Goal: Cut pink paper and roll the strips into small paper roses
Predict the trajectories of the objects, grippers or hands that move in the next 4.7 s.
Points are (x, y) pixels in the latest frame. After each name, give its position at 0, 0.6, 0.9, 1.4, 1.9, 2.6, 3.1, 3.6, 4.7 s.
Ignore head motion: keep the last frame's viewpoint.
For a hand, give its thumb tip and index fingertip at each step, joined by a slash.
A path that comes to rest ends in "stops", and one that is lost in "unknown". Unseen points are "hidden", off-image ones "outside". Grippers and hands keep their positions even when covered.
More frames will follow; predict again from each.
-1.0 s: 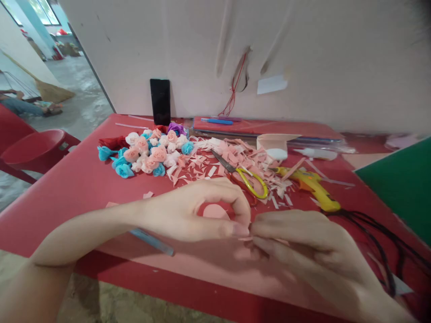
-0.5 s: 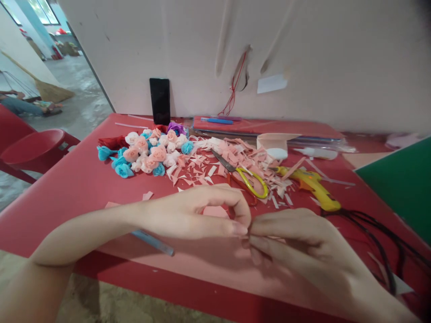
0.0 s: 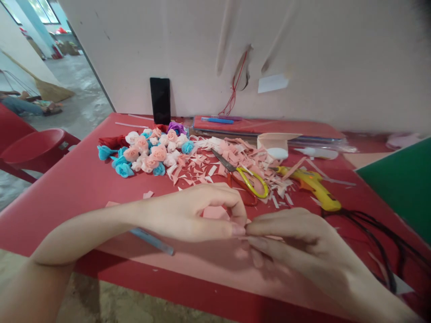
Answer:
pink paper rosebud on thin stem: (244, 237) (246, 241) (247, 241) (245, 243) (247, 246) (245, 244) (245, 243) (246, 227) (254, 235)
left hand: (249, 228)/(232, 236) (254, 232)/(236, 237) (254, 232)/(238, 237) (248, 240)/(232, 239) (252, 242)/(234, 241) (250, 267)/(238, 250) (248, 276)/(245, 254) (258, 245)/(252, 228) (271, 249)/(257, 238)
right hand: (242, 240)/(261, 273) (245, 242)/(264, 271) (250, 246)/(258, 267) (243, 255)/(251, 272) (250, 245)/(255, 259) (252, 250)/(251, 260) (254, 248)/(255, 265) (242, 224)/(246, 249) (252, 224)/(243, 240)

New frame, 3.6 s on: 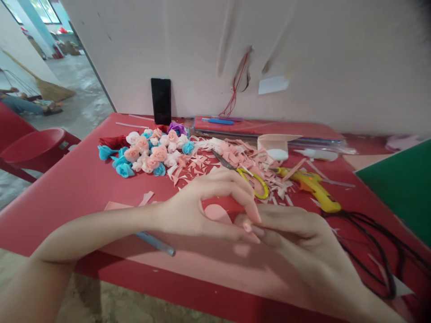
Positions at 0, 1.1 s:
pink paper rosebud on thin stem: (247, 228) (256, 236)
left hand: (259, 245)/(253, 229) (273, 250)/(258, 239)
right hand: (244, 225)/(247, 249) (253, 225)/(245, 241)

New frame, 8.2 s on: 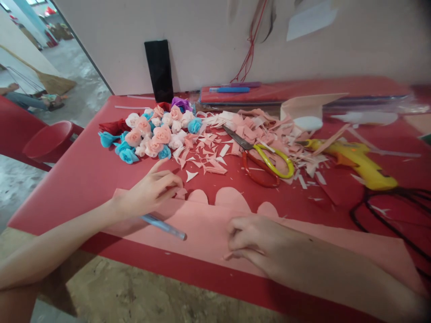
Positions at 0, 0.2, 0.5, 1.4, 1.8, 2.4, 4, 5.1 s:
pink paper rosebud on thin stem: hidden hidden hidden (277, 207) (298, 217) (312, 251) hidden hidden
pink paper petal: (180, 192) (179, 192) (180, 191) (241, 196) (288, 216) (301, 239) (268, 170) (272, 175)
left hand: (176, 186)/(178, 191) (174, 184)/(176, 188) (176, 186)/(180, 191) (245, 195)/(256, 203) (318, 220)/(296, 225) (304, 242)/(285, 255) (267, 182)/(285, 165) (268, 188)/(279, 179)

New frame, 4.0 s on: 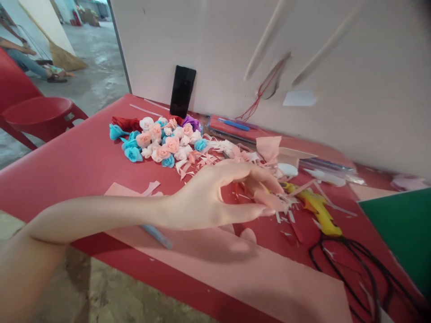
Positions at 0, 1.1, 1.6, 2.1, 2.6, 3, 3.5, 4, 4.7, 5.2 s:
pink paper petal: (268, 200) (269, 204) (271, 212) (273, 219) (269, 216) (270, 217) (269, 217) (275, 218) (275, 218) (284, 223)
left hand: (266, 208)/(282, 199) (265, 214)/(274, 208) (267, 211)/(276, 215) (270, 219)/(284, 230) (276, 223)/(278, 228) (271, 222)/(275, 232) (271, 223)/(269, 238) (272, 224)/(279, 237) (269, 224)/(278, 232) (272, 226)/(280, 237)

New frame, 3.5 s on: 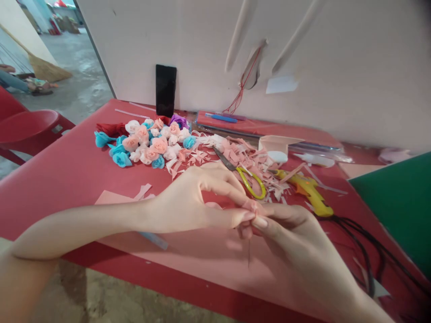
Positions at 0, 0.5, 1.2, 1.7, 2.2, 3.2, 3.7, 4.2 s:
pink paper rosebud on thin stem: (252, 209) (255, 208) (255, 209) (258, 213) (260, 227) (253, 237) (239, 238) (240, 238)
pink paper petal: (251, 206) (256, 207) (256, 207) (262, 211) (262, 227) (257, 237) (245, 243) (246, 244)
left hand: (252, 212)/(251, 228) (252, 213)/(259, 226) (249, 214)/(258, 220) (251, 215)/(258, 226) (256, 234)/(258, 238) (261, 240)/(245, 235) (247, 244)/(243, 243) (252, 243)/(245, 243)
right hand: (244, 219)/(246, 238) (244, 219)/(245, 228) (245, 212)/(242, 233) (249, 221)/(254, 238) (257, 240)/(255, 253) (234, 242)/(232, 252) (258, 244)/(265, 280) unknown

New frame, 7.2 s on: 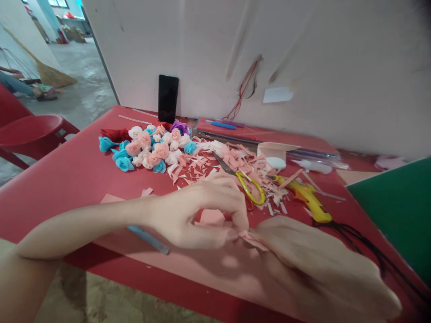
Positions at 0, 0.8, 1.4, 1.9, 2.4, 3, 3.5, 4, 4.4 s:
pink paper rosebud on thin stem: (247, 237) (246, 226) (245, 226) (247, 223) (250, 230) (243, 245) (240, 246) (237, 251) (236, 252)
pink paper petal: (255, 242) (246, 226) (245, 226) (248, 223) (254, 232) (251, 253) (249, 253) (247, 260) (245, 261)
left hand: (240, 235)/(232, 242) (247, 212)/(243, 216) (246, 210)/(239, 208) (243, 226)/(233, 222) (238, 231)/(240, 232) (242, 235)/(249, 248) (243, 240)/(246, 251) (243, 247)/(242, 255) (246, 248)/(240, 259)

